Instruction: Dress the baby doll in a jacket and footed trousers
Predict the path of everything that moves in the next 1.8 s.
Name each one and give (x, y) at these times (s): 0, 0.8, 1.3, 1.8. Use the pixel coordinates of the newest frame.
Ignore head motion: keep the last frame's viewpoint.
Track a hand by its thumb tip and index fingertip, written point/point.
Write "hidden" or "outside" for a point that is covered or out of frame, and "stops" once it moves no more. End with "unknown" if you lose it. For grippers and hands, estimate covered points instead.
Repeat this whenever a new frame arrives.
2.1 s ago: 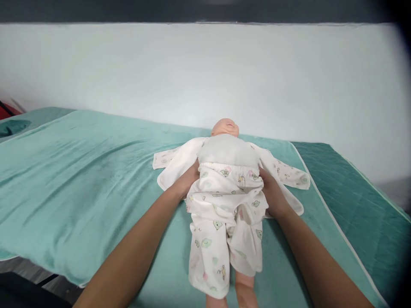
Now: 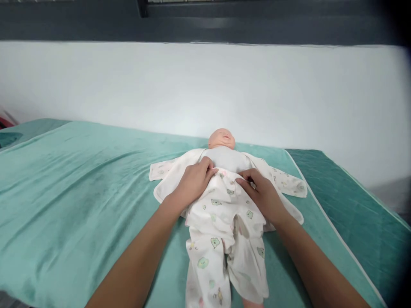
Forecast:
white printed baby trousers: (225, 224) (222, 214) (223, 215) (226, 217)
left hand: (216, 167)/(211, 171) (198, 153)/(195, 156) (197, 166)/(197, 168) (198, 172)/(202, 169)
right hand: (239, 178)/(245, 183) (244, 163)/(249, 172) (247, 173)/(248, 173) (245, 175)/(240, 174)

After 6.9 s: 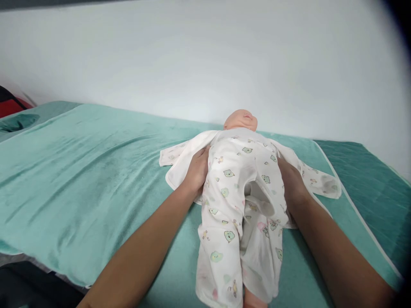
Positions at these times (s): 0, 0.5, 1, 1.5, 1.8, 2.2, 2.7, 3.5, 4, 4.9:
white printed baby trousers: (241, 207) (241, 208) (241, 209) (241, 208) (241, 208) (235, 210) (236, 210) (233, 205) (244, 226) (249, 257)
left hand: (215, 147)/(223, 150) (214, 148)/(221, 149) (216, 148)/(222, 149) (215, 150)/(220, 152) (216, 149)/(221, 152) (225, 137)/(228, 138) (243, 143)/(235, 142) (212, 147)/(217, 146) (201, 288)/(208, 267) outside
right hand: (267, 161)/(260, 157) (267, 157)/(263, 147) (265, 158)/(258, 151) (265, 158)/(258, 154) (266, 156)/(256, 154) (266, 149)/(263, 150) (248, 149)/(253, 148) (266, 150)/(262, 144) outside/(282, 291) outside

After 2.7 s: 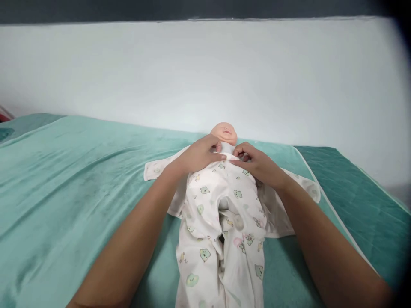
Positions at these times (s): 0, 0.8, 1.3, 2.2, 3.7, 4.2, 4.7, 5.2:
white printed baby trousers: (222, 224) (220, 219) (224, 244) (227, 281) (229, 264) (230, 278) (227, 231) (235, 237)
left hand: (224, 155)/(217, 154) (197, 159)/(202, 159) outside/(190, 295) outside outside outside (202, 228)/(209, 209) (209, 226)/(208, 216)
right hand: (230, 161)/(236, 160) (248, 161)/(244, 155) outside outside outside outside (244, 242)/(235, 222) unknown

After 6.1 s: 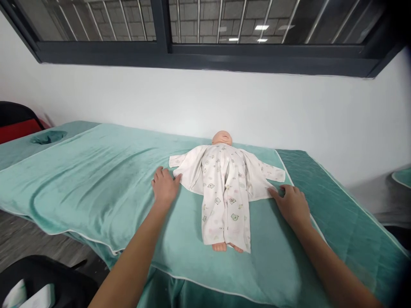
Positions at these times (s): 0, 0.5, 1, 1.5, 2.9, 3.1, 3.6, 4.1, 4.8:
white printed baby jacket: (193, 168) (222, 156) (223, 170) (225, 174) (224, 176) (224, 176) (224, 176) (224, 173) (223, 171)
left hand: (178, 175)/(171, 172) (222, 170)/(224, 173) (217, 144)/(219, 146) (222, 138)/(222, 140) (224, 143)/(222, 140) (224, 144)/(222, 140) (221, 144)/(222, 143) (221, 144)/(223, 145) (223, 150)/(223, 152)
right hand: (271, 188)/(278, 189) (232, 173)/(239, 177) (230, 147)/(234, 150) (230, 142)/(231, 146) (222, 146)/(224, 145) (222, 146)/(224, 145) (224, 146)/(224, 144) (228, 145)/(228, 146) (227, 152)/(227, 155)

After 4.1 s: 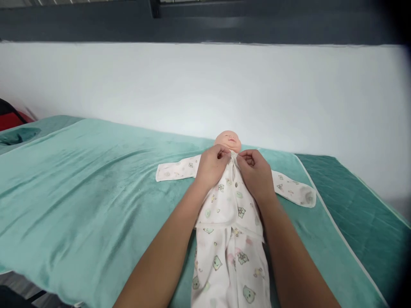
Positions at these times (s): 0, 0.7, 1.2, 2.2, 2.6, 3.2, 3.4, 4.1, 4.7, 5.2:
left hand: (229, 155)/(231, 156) (232, 166)/(230, 167) (233, 163)/(234, 166) (230, 167)/(232, 164) (229, 175)/(229, 177) (224, 188)/(228, 187) (224, 189)/(227, 186) (237, 182)/(232, 184) (237, 180)/(233, 182) (237, 182)/(231, 180)
right hand: (239, 157)/(239, 157) (238, 168)/(237, 171) (240, 167)/(238, 164) (229, 176)/(233, 163) (227, 192)/(239, 189) (236, 184)/(249, 201) (235, 179)/(244, 198) (238, 176)/(242, 192) (238, 174)/(239, 191) (238, 173)/(238, 185)

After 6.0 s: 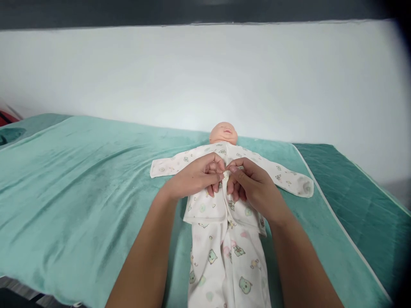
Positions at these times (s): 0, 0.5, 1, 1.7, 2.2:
left hand: (226, 176)/(224, 173) (224, 178)/(223, 175) (226, 179)/(226, 172) (225, 171)/(226, 180) (226, 173)/(226, 183)
right hand: (232, 166)/(229, 174) (230, 168)/(226, 177) (229, 170)/(227, 174) (247, 160)/(245, 160) (241, 165)/(238, 158)

